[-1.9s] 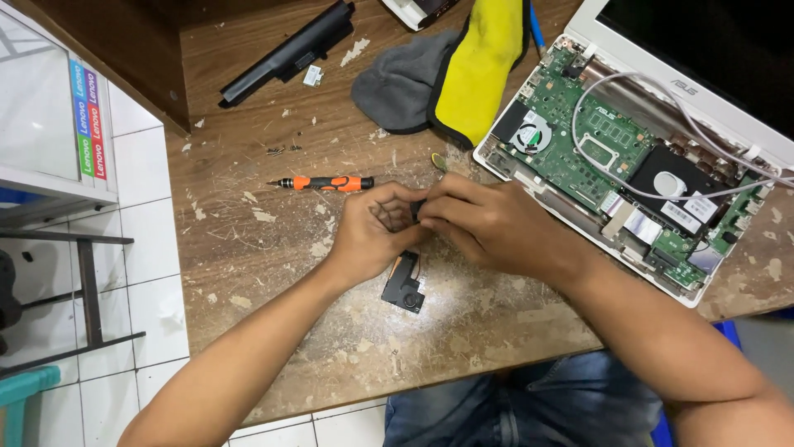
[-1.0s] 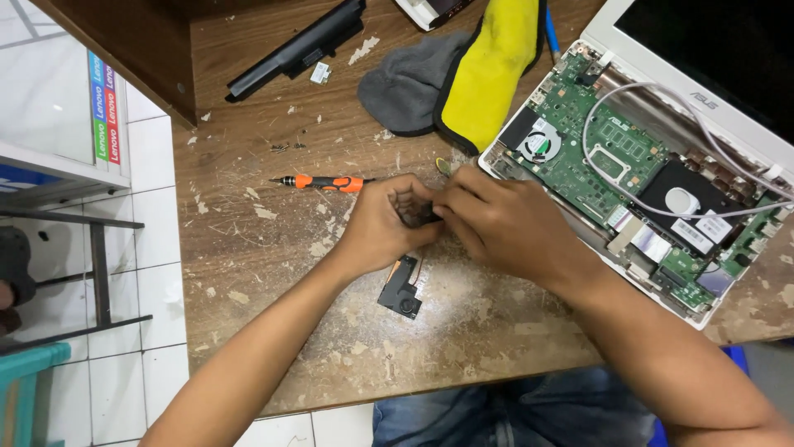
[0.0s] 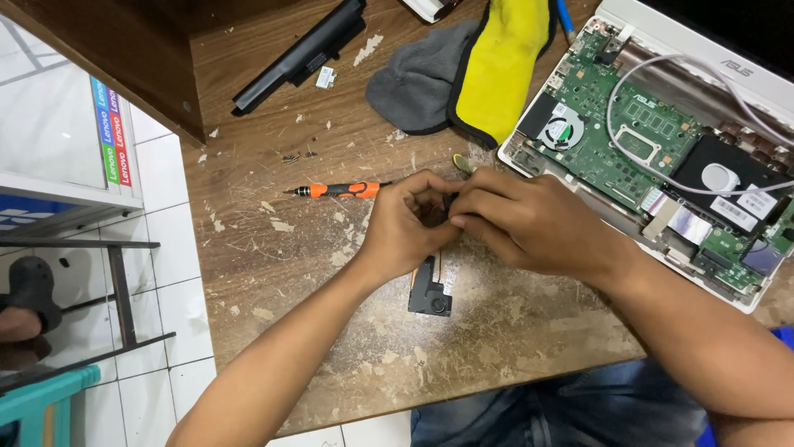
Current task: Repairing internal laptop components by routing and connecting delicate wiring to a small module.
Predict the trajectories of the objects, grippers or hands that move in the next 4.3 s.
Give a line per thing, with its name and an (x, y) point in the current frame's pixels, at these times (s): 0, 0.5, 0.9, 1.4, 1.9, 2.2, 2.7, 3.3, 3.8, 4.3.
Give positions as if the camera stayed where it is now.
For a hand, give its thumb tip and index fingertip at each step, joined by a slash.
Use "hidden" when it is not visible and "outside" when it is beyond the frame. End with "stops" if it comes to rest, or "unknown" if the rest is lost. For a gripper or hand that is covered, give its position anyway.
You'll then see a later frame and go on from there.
long black speaker module: (450, 202) (451, 196) (453, 198) (450, 192) (452, 191) (458, 191) (455, 203) (468, 207) (455, 201) (454, 206)
left hand: (467, 223)/(464, 189) (475, 216)/(466, 178) (471, 218)/(461, 179) (468, 208)/(455, 173) (471, 206)/(453, 176) (470, 206)/(451, 178) (473, 222)/(461, 189) (475, 228)/(468, 191) (474, 225)/(472, 182) (476, 226)/(469, 184)
right hand: (461, 218)/(458, 218) (474, 196)/(473, 199) (468, 207)/(465, 210) (474, 194)/(472, 198) (480, 184)/(483, 187) (488, 173)/(490, 173) (479, 191)/(473, 193) (483, 186)/(482, 185) (467, 214)/(467, 211) (475, 216)/(472, 216)

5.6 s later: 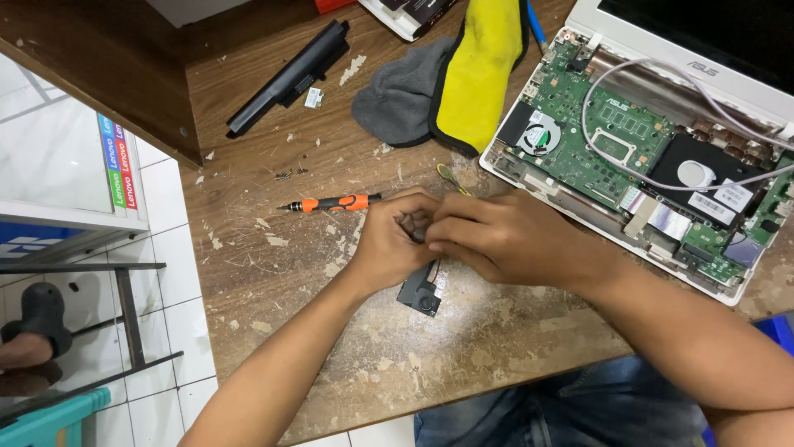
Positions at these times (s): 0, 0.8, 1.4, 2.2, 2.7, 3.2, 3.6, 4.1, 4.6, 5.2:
long black speaker module: (421, 227) (423, 224) (446, 209) stops
left hand: (461, 244)/(449, 223) (456, 234)/(450, 214) (459, 229)/(449, 192) (458, 229)/(450, 193) (455, 226)/(447, 189) (452, 226)/(443, 196) (451, 226)/(439, 205) (450, 223)/(437, 203) (452, 229)/(441, 207) (448, 223)/(441, 203)
right hand: (437, 243)/(437, 243) (442, 225)/(437, 226) (460, 195)/(459, 198) (461, 194)/(460, 192) (477, 185)/(481, 192) (479, 187)/(476, 186) (468, 200)/(464, 193) (484, 184)/(483, 185) (477, 186)/(474, 183) (480, 190)/(483, 192)

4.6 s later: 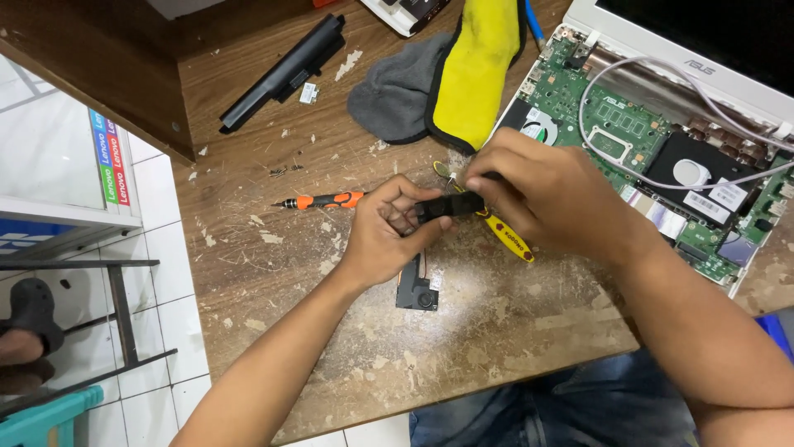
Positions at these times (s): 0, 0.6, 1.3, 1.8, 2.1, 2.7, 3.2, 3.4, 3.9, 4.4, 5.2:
long black speaker module: (449, 205) (447, 205) (441, 209) (434, 206) (434, 212) (428, 214) (422, 202) (422, 201) (420, 203) (424, 210) (435, 216)
left hand: (449, 226)/(438, 204) (444, 221)/(437, 201) (436, 215)/(443, 186) (435, 212)/(435, 186) (440, 218)/(438, 194) (453, 221)/(443, 197) (447, 212)/(435, 184) (444, 209)/(432, 182) (443, 208)/(430, 181) (446, 217)/(428, 198) (449, 226)/(429, 216)
right hand: (474, 183)/(471, 181) (477, 188)/(480, 189) (464, 203)/(465, 206) (459, 205)/(456, 207) (451, 207)/(446, 207) (459, 204)/(459, 203) (459, 195)/(463, 196) (458, 190)/(453, 192) (449, 197)/(446, 198) (458, 189)/(457, 190) (451, 202)/(449, 202)

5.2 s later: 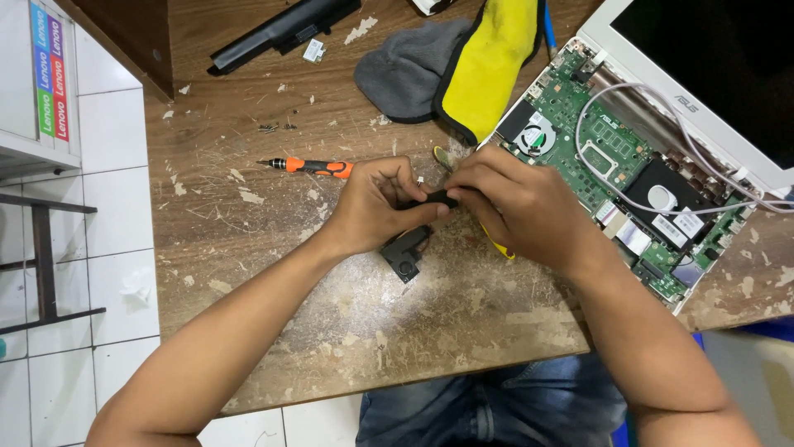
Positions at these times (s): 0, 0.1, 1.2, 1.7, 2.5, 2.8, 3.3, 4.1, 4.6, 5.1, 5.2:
long black speaker module: (432, 200) (433, 202) (439, 211) (441, 219) (432, 201) (430, 196) (430, 197) (432, 201) (438, 199) stops
left hand: (442, 213)/(423, 200) (443, 217)/(424, 204) (442, 223)/(424, 207) (451, 230)/(435, 218) (444, 211)/(428, 187) (443, 205)/(427, 163) (446, 207)/(432, 168) (446, 215)/(435, 177) stops
right hand: (453, 187)/(451, 187) (457, 182)/(453, 184) (458, 188)/(455, 190) (462, 187)/(457, 186) (469, 182)/(462, 183) (456, 193)/(449, 196) (462, 205)/(452, 204) (459, 203)/(451, 197) (462, 188)/(456, 187) (466, 177)/(463, 179) (461, 184)/(459, 185)

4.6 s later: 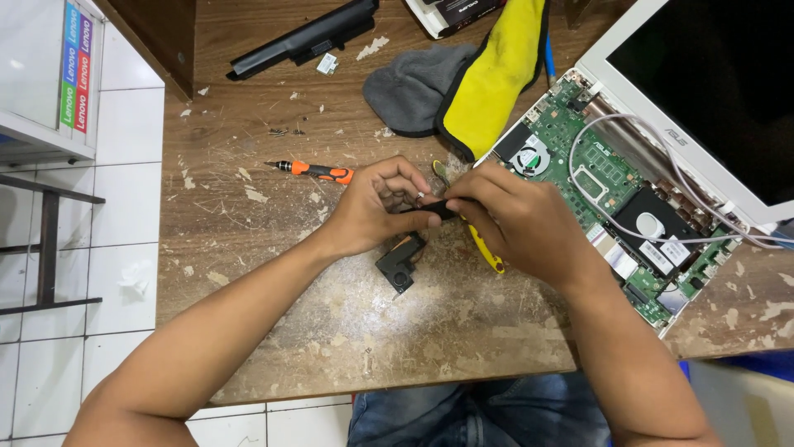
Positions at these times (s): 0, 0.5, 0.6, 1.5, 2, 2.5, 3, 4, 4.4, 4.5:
right hand: (455, 199)/(449, 198) (459, 189)/(456, 191) (454, 195)/(451, 195) (454, 195)/(452, 195) (448, 200)/(441, 201) (473, 186)/(466, 180) (466, 179)/(460, 177) (450, 193)/(440, 177) stops

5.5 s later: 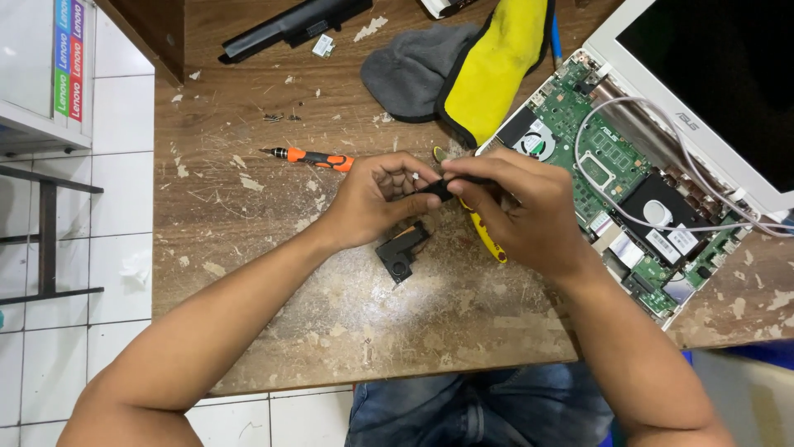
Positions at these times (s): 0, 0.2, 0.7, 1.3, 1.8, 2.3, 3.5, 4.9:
right hand: (450, 178)/(440, 165) (446, 177)/(436, 170) (447, 179)/(438, 175) (438, 188)/(429, 180) (439, 188)/(428, 183) (447, 177)/(435, 173) stops

